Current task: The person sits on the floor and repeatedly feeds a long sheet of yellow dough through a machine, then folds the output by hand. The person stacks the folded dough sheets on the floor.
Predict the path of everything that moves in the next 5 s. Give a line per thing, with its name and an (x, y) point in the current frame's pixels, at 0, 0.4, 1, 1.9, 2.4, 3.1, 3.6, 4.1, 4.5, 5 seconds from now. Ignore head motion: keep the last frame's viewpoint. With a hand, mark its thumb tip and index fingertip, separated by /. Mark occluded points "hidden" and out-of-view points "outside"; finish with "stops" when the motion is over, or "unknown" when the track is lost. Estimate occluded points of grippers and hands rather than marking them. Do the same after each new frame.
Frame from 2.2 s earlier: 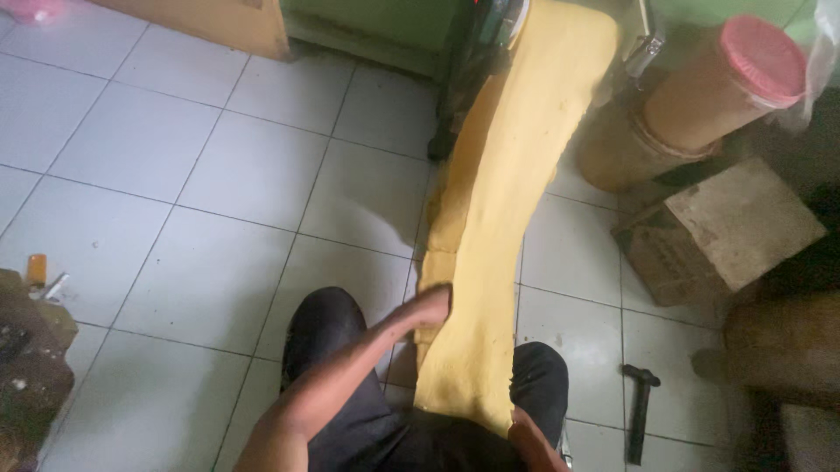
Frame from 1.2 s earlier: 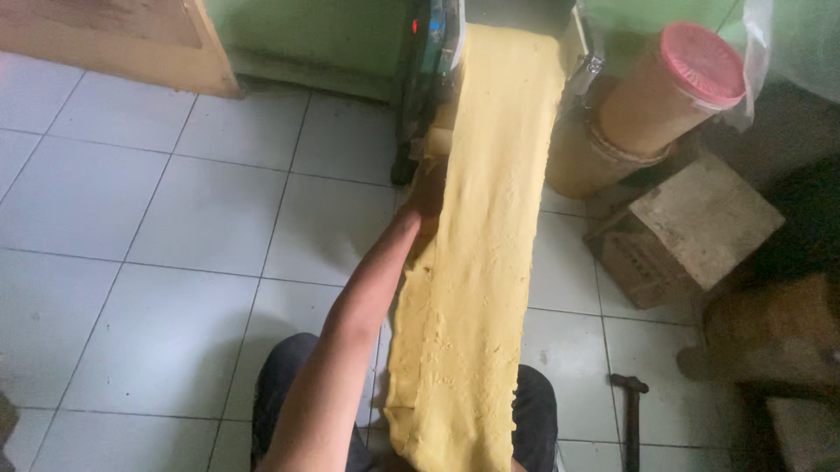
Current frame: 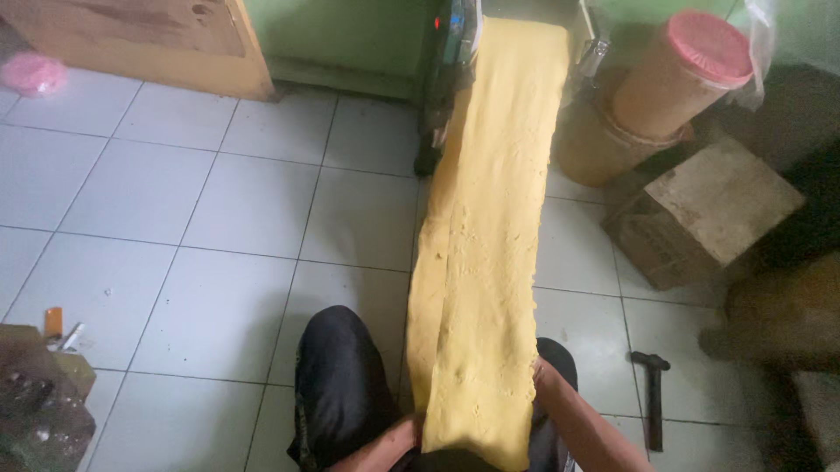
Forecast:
long yellow dough sheet: (488, 243) (488, 250) (477, 268) (486, 254) (489, 239) (486, 214) (487, 201) (490, 191) (493, 175) (492, 162)
left hand: (484, 420)/(499, 411) (488, 414)/(501, 401) (480, 364)/(492, 352) (464, 396)/(479, 404) (462, 384)/(478, 394) (465, 376)/(462, 376) (463, 353)/(463, 350) (468, 330)/(468, 328) (472, 308)/(471, 307) (470, 277)/(469, 271)
right hand: (476, 360)/(462, 352) (476, 406)/(461, 395) (499, 419)/(486, 404) (511, 380)/(487, 382) (492, 407)/(493, 393) (484, 373)/(489, 366) (480, 356)/(489, 349) (483, 335)/(491, 330) (486, 312)/(489, 309) (483, 281)/(485, 278)

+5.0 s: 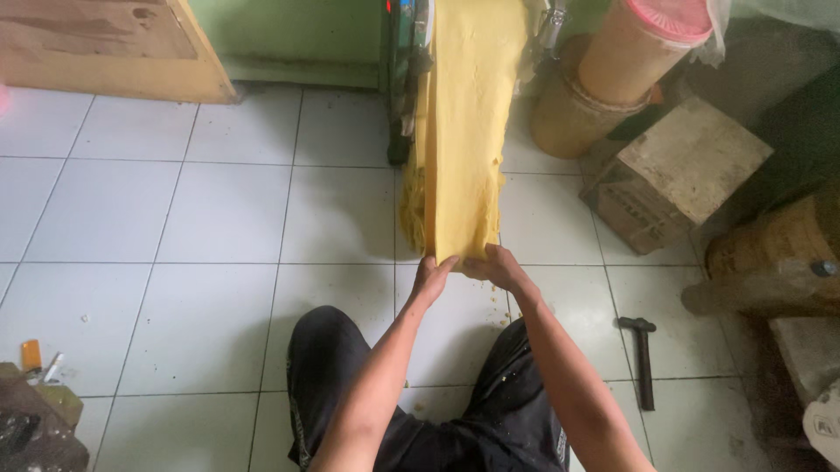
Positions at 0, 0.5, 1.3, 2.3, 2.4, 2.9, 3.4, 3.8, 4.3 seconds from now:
long yellow dough sheet: (467, 138) (465, 123) (467, 116) (467, 133) (466, 137) (424, 192) stops
left hand: (455, 258)/(454, 252) (456, 227)/(454, 222) (457, 176)/(454, 179) (462, 122)/(446, 109) (465, 125)/(433, 101) (435, 289)/(434, 280) (406, 314)/(401, 307) (290, 329)/(252, 320) (302, 333)/(260, 321)
right hand: (468, 261)/(470, 257) (469, 232)/(472, 227) (468, 178)/(469, 174) (503, 154)/(510, 133) (489, 198)/(496, 181) (480, 297)/(504, 284) (487, 265)/(519, 261) (444, 325)/(443, 315) (402, 377)/(389, 377)

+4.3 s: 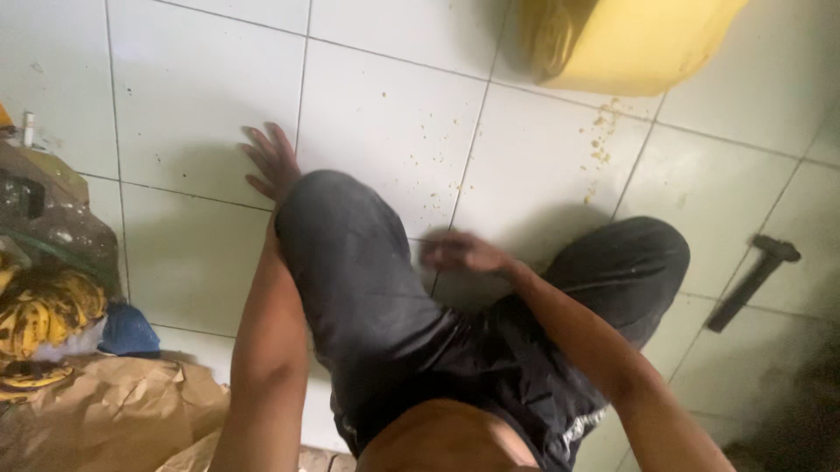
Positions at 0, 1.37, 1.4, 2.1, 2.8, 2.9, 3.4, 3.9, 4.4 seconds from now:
left hand: (331, 161)/(274, 131) (466, 123)/(455, 45) (479, 119)/(474, 42) (379, 231)/(381, 198) (619, 228)/(600, 198) (601, 285)/(588, 262) (552, 290)/(571, 280) (573, 155)/(594, 143) (463, 58)/(410, 52)
right hand: (449, 262)/(433, 250) (525, 206)/(574, 199) (523, 215)/(573, 210) (607, 158)/(643, 185) (681, 153)/(692, 138) (664, 179)/(672, 167) (619, 167)/(650, 193) (728, 77)/(757, 56) (664, 121)/(702, 122)

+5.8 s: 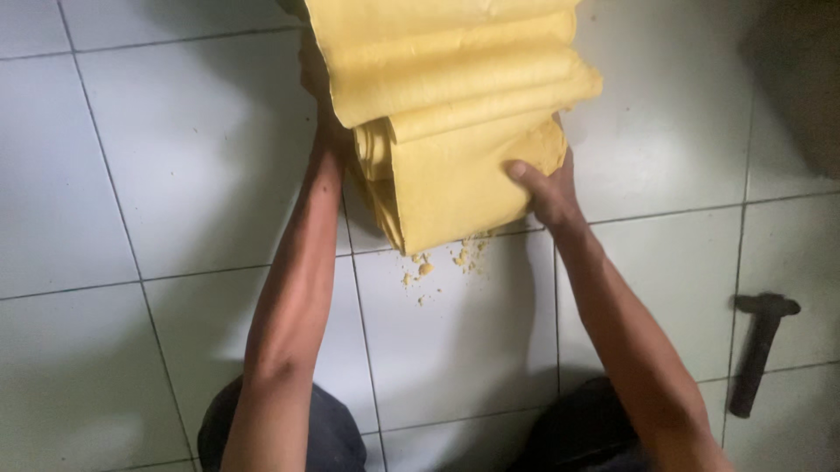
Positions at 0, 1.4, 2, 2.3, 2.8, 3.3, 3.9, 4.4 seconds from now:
long yellow dough sheet: (453, 118) (489, 166) (478, 166) (492, 191) (411, 276) (431, 254) stops
left hand: (347, 20)/outside (398, 22)/(391, 14) (443, 22)/outside (396, 116)/(394, 79) (344, 354)/(348, 343) (307, 114)/(260, 60) outside unknown
right hand: (512, 165)/(523, 97) (583, 325)/(579, 315) (525, 273)/(574, 285) (540, 275)/(591, 279) (478, 172)/(464, 121) (547, 104)/(544, 65) (580, 265)/(579, 233) (698, 329)/(730, 325)

